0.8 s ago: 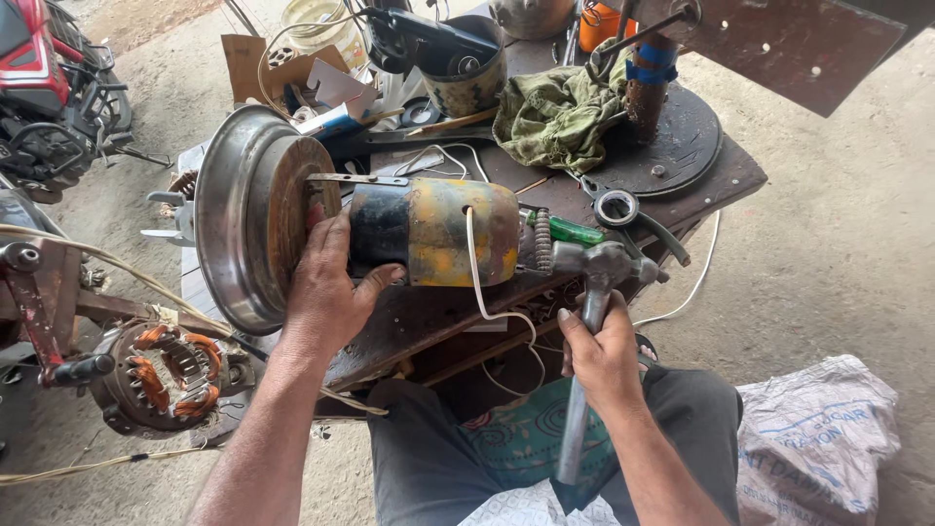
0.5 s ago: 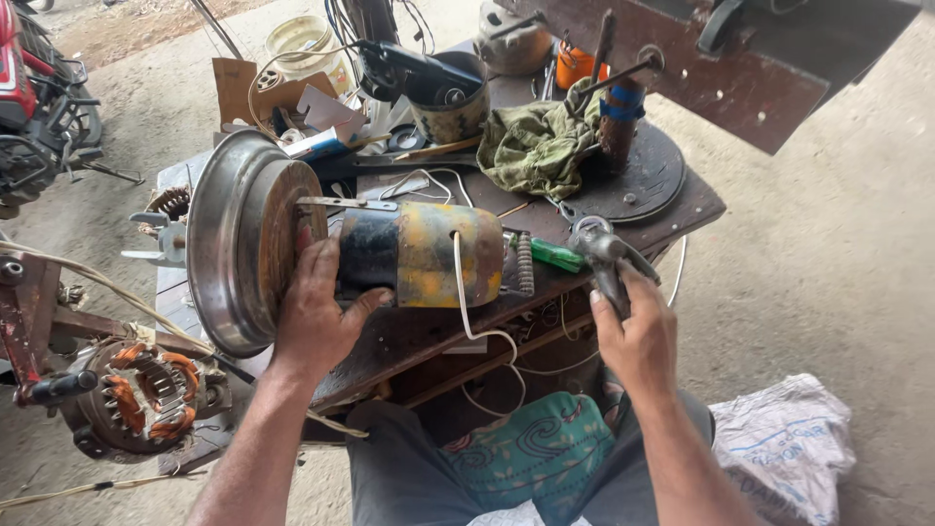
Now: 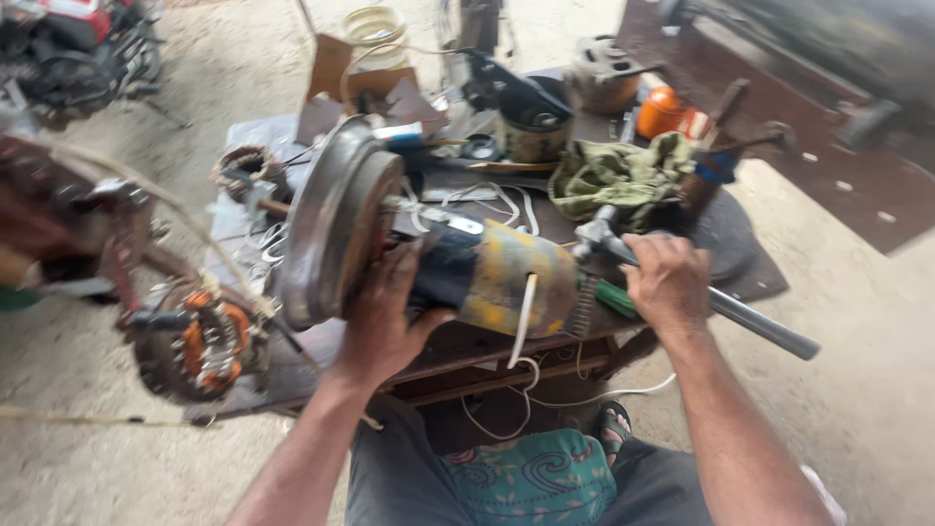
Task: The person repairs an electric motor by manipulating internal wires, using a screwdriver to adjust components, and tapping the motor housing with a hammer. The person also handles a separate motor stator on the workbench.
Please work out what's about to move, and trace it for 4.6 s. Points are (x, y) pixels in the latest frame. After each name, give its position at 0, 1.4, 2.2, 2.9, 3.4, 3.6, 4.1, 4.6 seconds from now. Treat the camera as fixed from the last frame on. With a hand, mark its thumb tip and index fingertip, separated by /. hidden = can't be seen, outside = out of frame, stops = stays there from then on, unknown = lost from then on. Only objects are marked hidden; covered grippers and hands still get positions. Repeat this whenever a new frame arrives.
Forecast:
yellow and black motor with steel bowl: (446, 263) (490, 224) (486, 222) (456, 233) (450, 272) (445, 283) stops
ball-peen hammer with metal handle: (690, 289) (669, 280) stops
left hand: (454, 315)/(422, 240) (336, 339)/(315, 308) (354, 258)/(347, 243) (333, 306)/(339, 281) (327, 327)/(320, 302) (340, 345)/(294, 308) (310, 342)/(306, 336) (311, 340)/(308, 329)
right hand: (627, 267)/(630, 240) (536, 206)/(561, 188) (533, 213)/(558, 197) (520, 233)/(552, 205) (477, 327)/(532, 284) (473, 348)/(524, 307) (463, 367)/(500, 339) (460, 371)/(494, 341)

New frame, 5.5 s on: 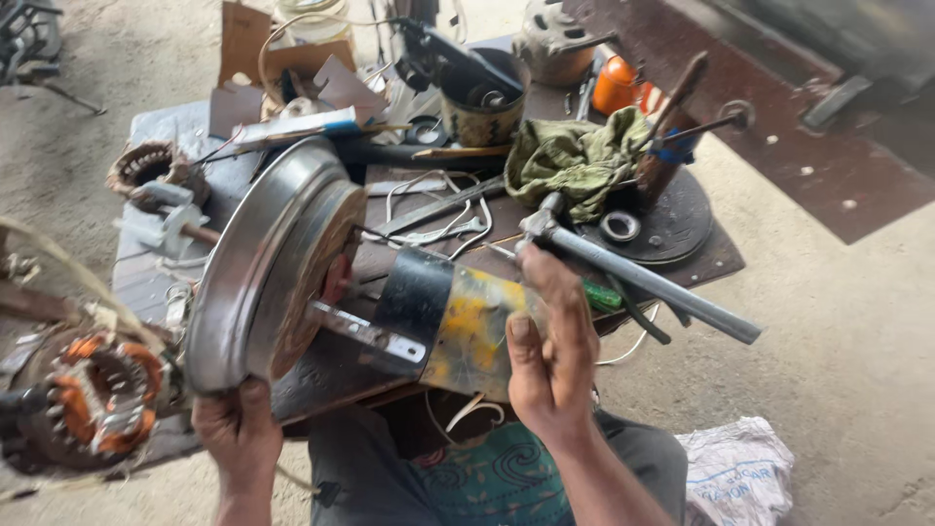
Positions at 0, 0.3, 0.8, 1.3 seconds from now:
yellow and black motor with steel bowl: (397, 307) (387, 320) stops
ball-peen hammer with metal handle: (640, 278) (640, 278) (588, 299) (574, 277)
dark-handled pliers: (644, 307) (655, 300) (670, 289) (586, 243)
right hand: (528, 312)/(539, 260) (611, 299)/(654, 263) (603, 327)/(594, 289) (591, 293)/(565, 259)

